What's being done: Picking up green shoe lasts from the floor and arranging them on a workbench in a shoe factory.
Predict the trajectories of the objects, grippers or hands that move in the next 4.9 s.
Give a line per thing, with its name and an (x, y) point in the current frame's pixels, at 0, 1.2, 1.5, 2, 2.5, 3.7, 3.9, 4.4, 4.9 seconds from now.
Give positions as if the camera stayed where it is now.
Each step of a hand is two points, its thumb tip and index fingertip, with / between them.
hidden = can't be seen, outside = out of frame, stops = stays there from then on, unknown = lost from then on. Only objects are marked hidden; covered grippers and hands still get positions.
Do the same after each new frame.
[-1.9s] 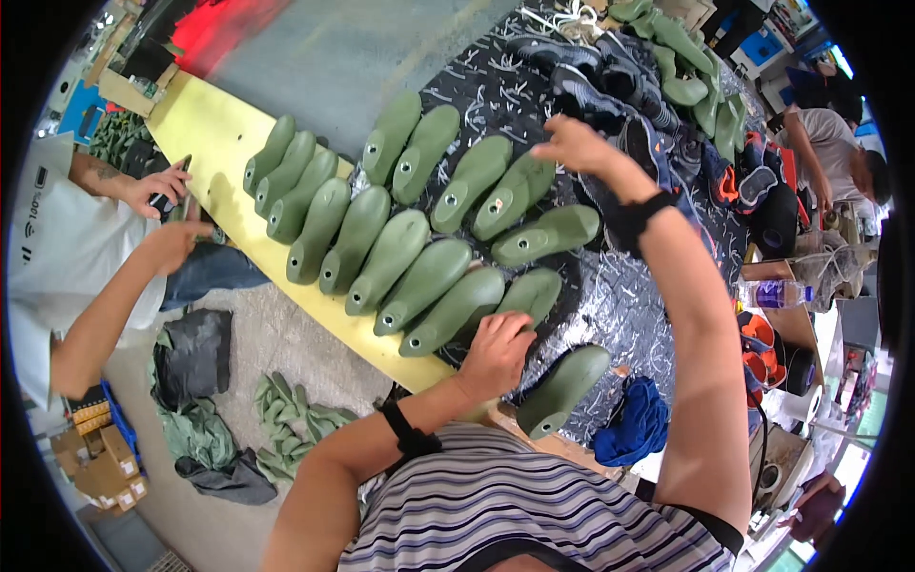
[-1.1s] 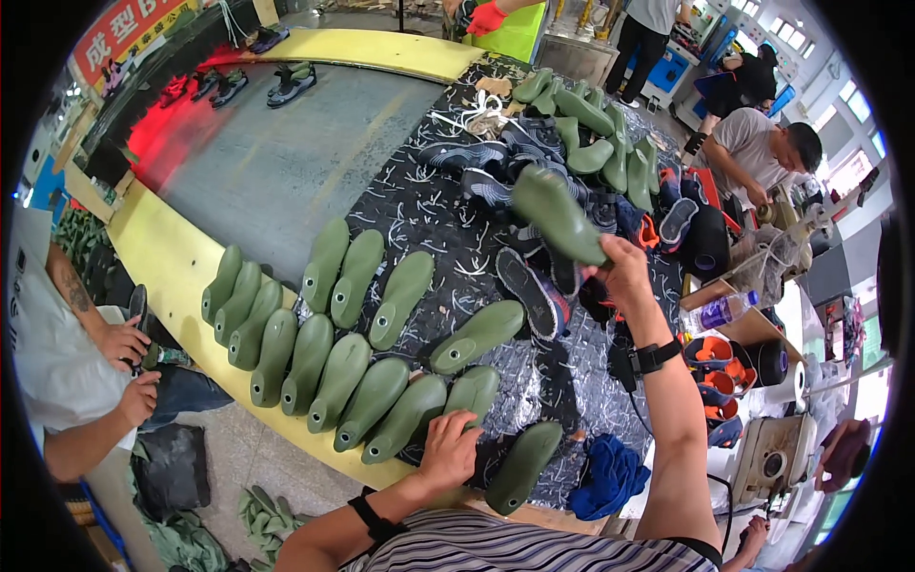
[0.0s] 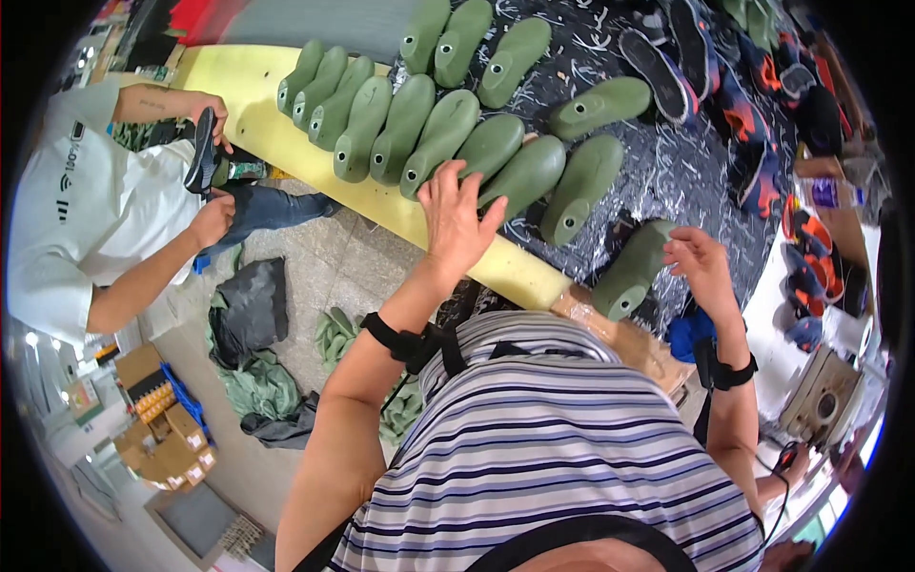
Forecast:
green shoe last: (522, 174) (516, 216) (576, 212) (726, 40) hidden hidden hidden hidden hidden
green shoe last: (583, 186) (583, 186) (583, 186) (583, 186) (583, 186) (525, 173) stops
green shoe last: (633, 269) (633, 269) (633, 269) (633, 269) (633, 269) (570, 188) stops
green shoe last: (600, 107) (600, 107) (600, 107) (600, 107) (600, 107) (600, 107) (600, 107) (548, 77) (543, 79)
left hand: (501, 202)/(481, 175) (492, 243)/(477, 217) (532, 231)/(519, 188) (546, 196)/(545, 172) (547, 199)/(543, 173) (508, 229)/(495, 191) (471, 265)/(458, 235) (435, 300)/(424, 279) (641, 313)/(649, 275)
right hand: (676, 246)/(670, 239) (531, 154)/(541, 163) (626, 203)/(612, 205) (755, 80)/(735, 69) (735, 66)/(719, 64) (592, 203)/(591, 210) (606, 138)/(633, 114) (540, 117)/(549, 75) (698, 306)/(719, 294)

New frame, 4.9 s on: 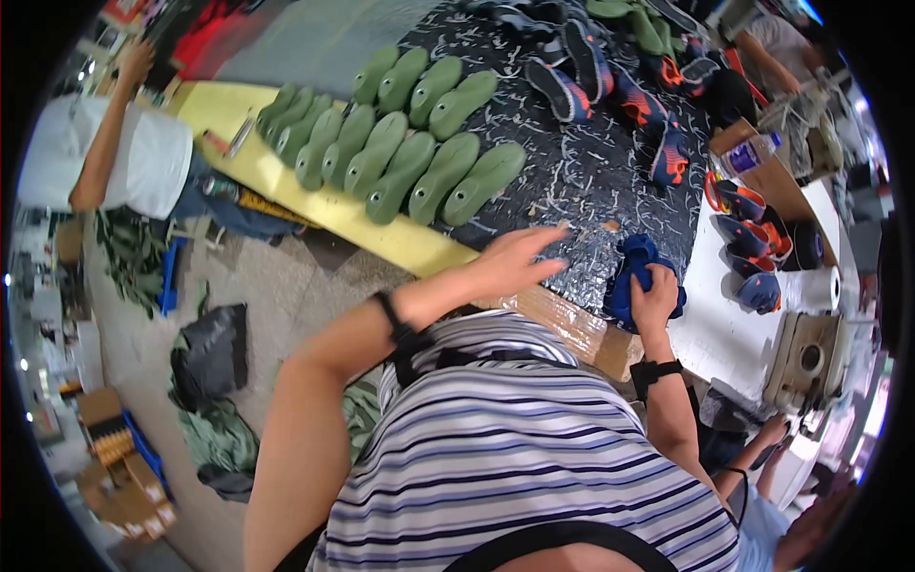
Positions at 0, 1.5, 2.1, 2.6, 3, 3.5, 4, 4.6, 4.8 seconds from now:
green shoe last: hidden (400, 391) (400, 391) (402, 378) (404, 368) (401, 421) (327, 445) (465, 307) (513, 225)
green shoe last: hidden (388, 414) (388, 414) (390, 411) (395, 408) (353, 387) (343, 409) (538, 290) (546, 259)
left hand: (558, 266)/(560, 234) (451, 462)/(457, 461) (440, 460)/(443, 459) (417, 380)/(414, 383) (420, 379)/(409, 379) (409, 423)/(412, 422) (325, 446)/(341, 436) (451, 302)/(470, 295) (480, 261)/(480, 270)
right hand: (632, 281)/(650, 264) (432, 296)/(431, 285) (382, 339)/(384, 334) (384, 403)/(385, 400) (386, 399)/(389, 392) (348, 367)/(355, 365) (338, 366)/(351, 373) (570, 238)/(558, 249) (581, 223)/(605, 199)

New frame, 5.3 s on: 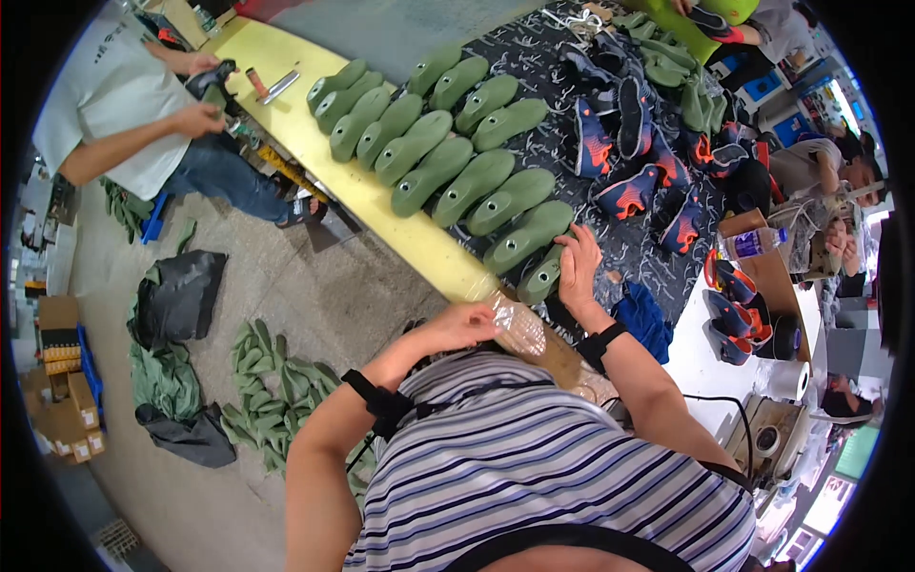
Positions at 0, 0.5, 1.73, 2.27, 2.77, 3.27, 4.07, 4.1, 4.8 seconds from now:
green shoe last: (543, 275) (561, 257) stops
green shoe last: (345, 415) (345, 415) (345, 415) (351, 419) (349, 416) (364, 430) (282, 441) (274, 439) (385, 389)
green shoe last: (329, 385) (329, 385) (329, 385) (329, 385) (334, 387) (338, 383) (293, 380) (292, 381) (481, 387)
left hand: (497, 334)/(494, 325) (367, 360)/(363, 360) (354, 417)/(362, 418) (351, 398)/(362, 404) (357, 404)/(365, 407) (376, 421)/(383, 420) (298, 452)/(294, 448) (291, 451)/(286, 445) (378, 427)/(371, 400)
right hand: (564, 251)/(561, 239) (589, 254)/(587, 238) (327, 394)/(329, 391) (320, 403)/(309, 403) (330, 392)/(326, 389) (331, 384)/(324, 383) (288, 372)/(290, 362) (289, 372)/(291, 361) (504, 383)/(510, 371)

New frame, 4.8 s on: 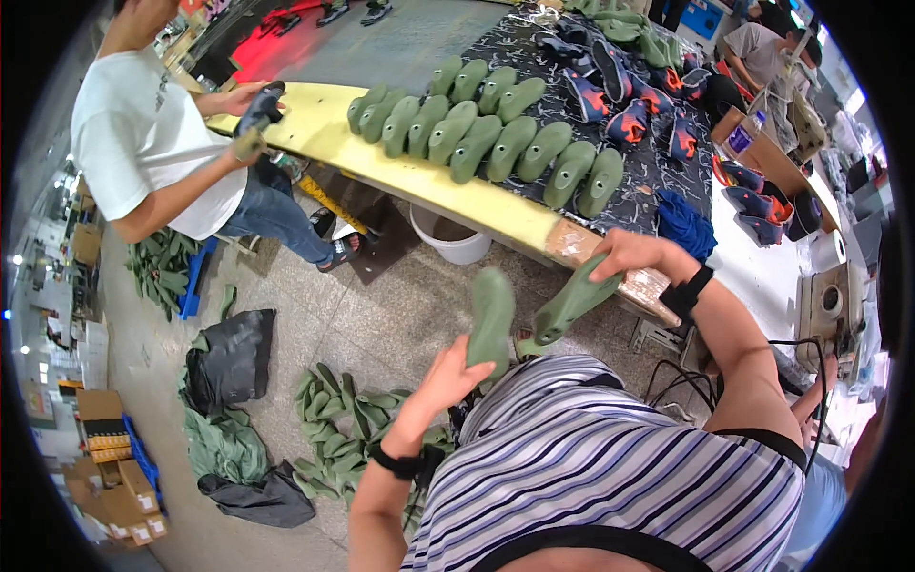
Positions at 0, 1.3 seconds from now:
green shoe last: (575, 300) (634, 183)
left hand: (491, 367)/(476, 347) (417, 424)/(405, 422)
right hand: (595, 279)/(595, 276) (636, 192)/(635, 170)

